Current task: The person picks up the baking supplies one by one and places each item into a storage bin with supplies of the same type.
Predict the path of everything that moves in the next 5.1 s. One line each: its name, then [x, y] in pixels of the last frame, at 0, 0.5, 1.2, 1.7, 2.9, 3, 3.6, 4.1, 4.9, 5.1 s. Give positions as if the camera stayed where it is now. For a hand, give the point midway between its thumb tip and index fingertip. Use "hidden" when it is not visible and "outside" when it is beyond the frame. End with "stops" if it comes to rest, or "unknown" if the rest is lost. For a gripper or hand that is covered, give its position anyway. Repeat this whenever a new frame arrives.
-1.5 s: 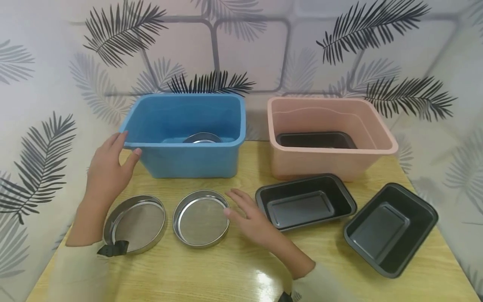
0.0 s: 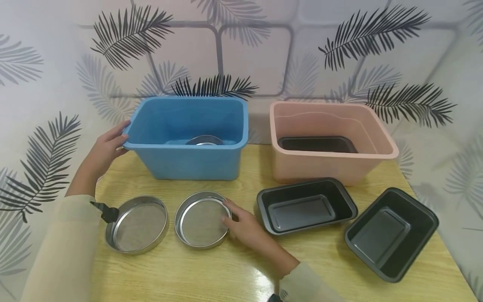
round metal sieve: [203, 220] [203, 219] [200, 197] [209, 154] [203, 106] [199, 107] [189, 113] [193, 127] [205, 136] [206, 137]
right hand: [225, 203] [227, 203] [228, 187] [238, 149] [227, 107] [223, 108] [211, 111] [211, 121] [214, 125] [211, 120]

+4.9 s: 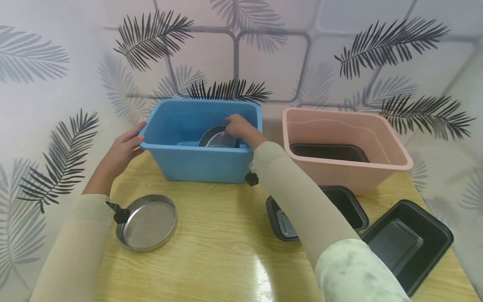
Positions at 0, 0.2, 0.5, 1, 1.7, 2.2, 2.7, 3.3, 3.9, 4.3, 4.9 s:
round metal sieve: [147, 222] [147, 222] [147, 222] [147, 222] [147, 222] [147, 222] [147, 223] [147, 223] [155, 215] [157, 218] [169, 208]
right hand: [226, 128] [224, 123] [219, 120] [205, 130] [187, 175] [180, 200] [174, 202] [171, 204] [180, 200] [182, 203] [195, 194]

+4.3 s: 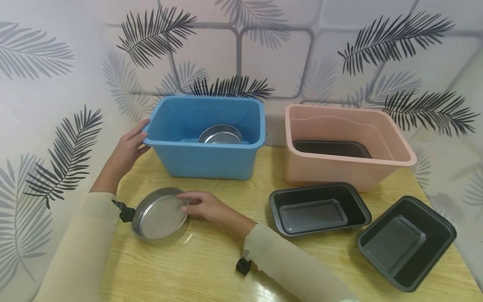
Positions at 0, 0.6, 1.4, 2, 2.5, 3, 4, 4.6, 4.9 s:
round metal sieve: [161, 214] [173, 205] [191, 183] [207, 145] [220, 117] [223, 109] [220, 129] [216, 134] [216, 134]
right hand: [185, 199] [198, 190] [216, 170] [232, 137] [242, 113] [242, 106] [230, 124] [233, 115] [236, 115]

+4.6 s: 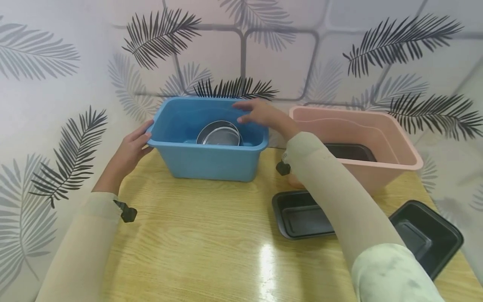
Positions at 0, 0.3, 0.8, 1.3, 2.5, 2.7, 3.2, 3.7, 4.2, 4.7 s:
left hand: [161, 128] [161, 128] [159, 129] [155, 149] [265, 197] [274, 201] [279, 197] stops
right hand: [237, 116] [240, 117] [258, 115] [303, 114] [402, 148] stops

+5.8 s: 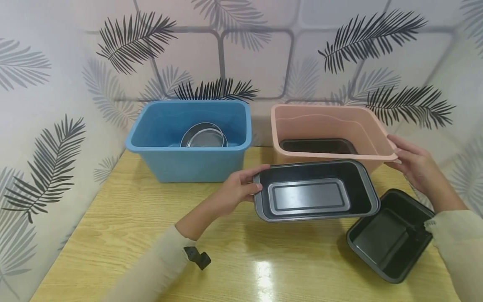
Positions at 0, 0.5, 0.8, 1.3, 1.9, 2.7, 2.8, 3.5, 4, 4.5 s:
dark rectangular loaf pan: [315, 191] [325, 163] [327, 143] [330, 124] [330, 129] [323, 137] [324, 138] [319, 142] stops
left hand: [265, 174] [273, 149] [277, 132] [284, 116] [296, 114] [302, 123] [302, 124] [299, 120] [302, 117] [310, 124]

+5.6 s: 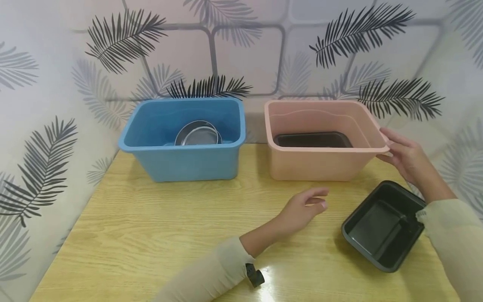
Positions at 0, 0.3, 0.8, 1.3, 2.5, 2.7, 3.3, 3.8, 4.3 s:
dark rectangular loaf pan: [386, 226] [386, 226] [387, 226] [387, 225] [379, 222] [374, 222] [360, 217] [345, 213] [333, 207]
left hand: [323, 193] [339, 213] [346, 221] [348, 221] [339, 213] [333, 211] [313, 204] [300, 198] [289, 186]

